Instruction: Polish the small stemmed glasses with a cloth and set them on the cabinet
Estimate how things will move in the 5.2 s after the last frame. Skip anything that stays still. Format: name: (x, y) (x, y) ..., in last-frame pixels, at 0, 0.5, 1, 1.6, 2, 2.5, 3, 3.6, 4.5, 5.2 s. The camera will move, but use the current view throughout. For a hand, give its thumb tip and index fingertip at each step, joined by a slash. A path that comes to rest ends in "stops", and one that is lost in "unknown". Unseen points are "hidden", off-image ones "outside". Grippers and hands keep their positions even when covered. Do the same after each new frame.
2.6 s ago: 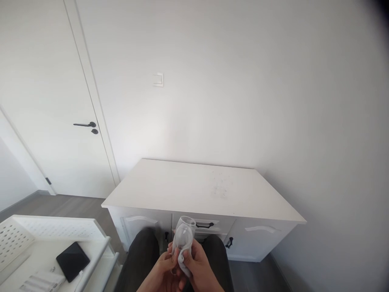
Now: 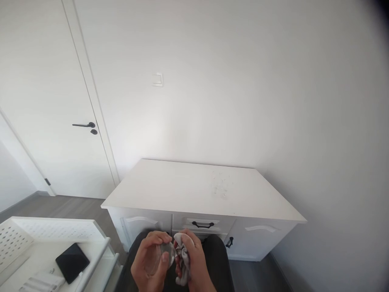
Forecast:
light grey cloth: (182, 258) (184, 258) (183, 270) (198, 240) (204, 228) (227, 204) (236, 212) (243, 202) stops
small clear stemmed glass: (159, 258) (166, 243) (155, 251) (177, 249) (210, 215) (229, 196) stops
left hand: (165, 249)/(161, 245) (176, 244)/(172, 237) (153, 275)/(156, 255) (184, 245)/(187, 240) (155, 230)/(159, 224) (154, 241)/(155, 244) (146, 244)/(147, 245) (185, 196)/(187, 196) (189, 196)/(190, 188) (191, 196)/(192, 190)
right hand: (184, 234)/(178, 245) (183, 228)/(178, 242) (168, 252)/(167, 276) (173, 250)/(169, 249) (203, 215)/(203, 214) (225, 201)/(228, 200) (232, 209)/(234, 206) (239, 199)/(242, 197) (240, 199)/(243, 197) (235, 202)/(235, 197)

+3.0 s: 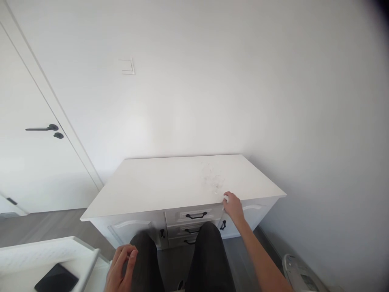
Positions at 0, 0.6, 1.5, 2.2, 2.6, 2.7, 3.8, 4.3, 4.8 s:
light grey cloth: (226, 199) (231, 187) (232, 187) (230, 188) hidden hidden hidden hidden hidden
small clear stemmed glass: (216, 186) (216, 186) (216, 186) (216, 186) (219, 183) (219, 182) (204, 179) (165, 183) (136, 185)
small clear stemmed glass: (207, 177) (207, 177) (207, 177) (207, 177) (207, 177) (207, 177) (188, 171) (143, 174) (118, 177)
small clear stemmed glass: (215, 178) (215, 178) (215, 178) (215, 178) (215, 178) (215, 178) (204, 172) (168, 173) (140, 175)
left hand: (135, 253)/(137, 253) (175, 193)/(177, 192) (180, 191)/(179, 183) (181, 191)/(181, 185) (201, 188)/(201, 179) (202, 187)/(203, 178) (189, 187)/(190, 179) (149, 191)/(150, 182) (127, 195)/(129, 187)
right hand: (222, 196)/(223, 193) (228, 186)/(230, 183) (229, 186)/(231, 183) (224, 189)/(224, 184) (221, 194)/(216, 185) (220, 194)/(215, 185) (204, 192)/(199, 183) (167, 194)/(164, 186) (138, 196)/(136, 188)

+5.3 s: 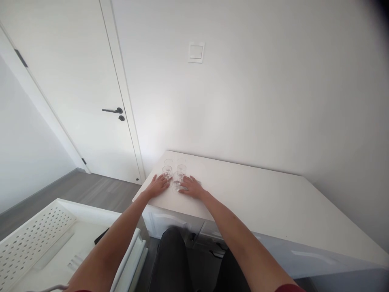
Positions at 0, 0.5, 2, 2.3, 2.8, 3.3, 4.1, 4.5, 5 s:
light grey cloth: hidden (200, 195) (214, 243) (208, 245) (213, 265) (230, 240) (236, 244) (251, 259) outside
small clear stemmed glass: (177, 180) (176, 180) (193, 233) (188, 246) (183, 255) (213, 254) (210, 237) (210, 245) (213, 271)
left hand: (169, 187)/(170, 181) (167, 187)/(167, 178) (203, 230)/(200, 232) (205, 244)/(200, 241) (207, 256)/(200, 264) (227, 253)/(226, 251) (225, 254)/(213, 237) (216, 252)/(210, 235) (223, 282)/(228, 277)
right hand: (180, 192)/(177, 184) (195, 198)/(195, 186) (223, 243)/(224, 228) (214, 249)/(213, 238) (227, 265)/(224, 261) (233, 245)/(236, 247) (252, 252)/(249, 249) (246, 280)/(246, 268) outside/(234, 271)

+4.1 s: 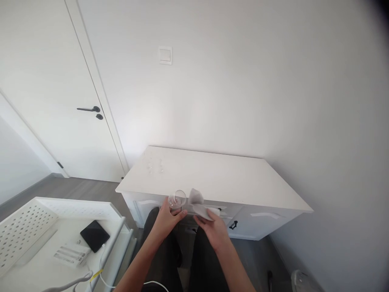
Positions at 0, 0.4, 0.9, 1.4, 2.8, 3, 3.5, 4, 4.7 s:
light grey cloth: (198, 206) (202, 209) (193, 234) (203, 219) (198, 231) (198, 227) (203, 228) (206, 234) (206, 234)
small clear stemmed glass: (177, 202) (176, 207) (178, 223) (192, 219) (188, 236) (187, 235) (191, 232) (198, 236) (198, 232)
left hand: (186, 210)/(180, 202) (179, 209)/(177, 201) (183, 227)/(188, 225) (186, 226)/(191, 212) (189, 243)/(177, 256) (181, 232)/(169, 249) (187, 241)/(186, 224) (198, 244)/(191, 248) (193, 242)/(195, 228)
right hand: (207, 208)/(207, 208) (196, 220)/(198, 215) (190, 243)/(189, 217) (204, 218)/(207, 207) (206, 254)/(197, 219) (214, 251)/(199, 225) (207, 239)/(199, 232) (208, 253)/(200, 222) (209, 223)/(203, 213)

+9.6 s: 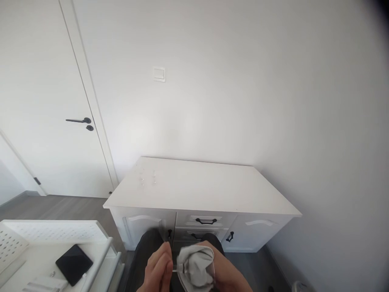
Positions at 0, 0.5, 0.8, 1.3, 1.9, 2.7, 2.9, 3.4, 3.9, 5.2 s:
light grey cloth: (196, 266) (205, 269) (223, 232) (207, 242) (231, 224) (205, 223) (211, 219) (195, 227) (183, 246) (200, 243)
small clear stemmed glass: (184, 268) (186, 253) (188, 246) (193, 246) (195, 227) (197, 226) (200, 229) (190, 223) (182, 234) (193, 235)
left hand: (170, 263)/(174, 259) (189, 272)/(179, 288) (175, 252)/(172, 267) (184, 254)/(178, 276) (188, 235)/(187, 255) (196, 241)/(196, 260) (196, 244)/(198, 260) (187, 236)/(189, 262) (187, 249)/(183, 264) (186, 248)/(182, 279)
right hand: (190, 260)/(190, 264) (201, 267)/(194, 268) (226, 232)/(221, 224) (210, 252)/(206, 232) (236, 225)/(230, 213) (192, 230)/(203, 207) (197, 220)/(223, 199) (204, 208)/(181, 211) (180, 249)/(172, 231) (197, 244)/(195, 222)

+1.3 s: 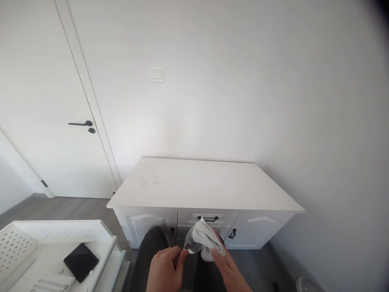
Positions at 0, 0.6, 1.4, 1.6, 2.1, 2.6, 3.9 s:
light grey cloth: (207, 238) (229, 220) (203, 219) (209, 215) (194, 223) (183, 241) (198, 238)
small clear stemmed glass: (193, 242) (194, 223) (196, 222) (199, 225) (189, 220) (182, 230) (192, 231)
left hand: (184, 249)/(179, 271) (187, 230)/(187, 250) (195, 237)/(195, 254) (195, 239)/(197, 255) (186, 232)/(188, 256) (186, 244)/(183, 259) (185, 243)/(181, 273)
right hand: (209, 247)/(205, 228) (234, 221)/(229, 209) (190, 226)/(202, 204) (196, 216)/(222, 195) (202, 205)/(180, 208) (179, 245)/(172, 228) (195, 239)/(193, 218)

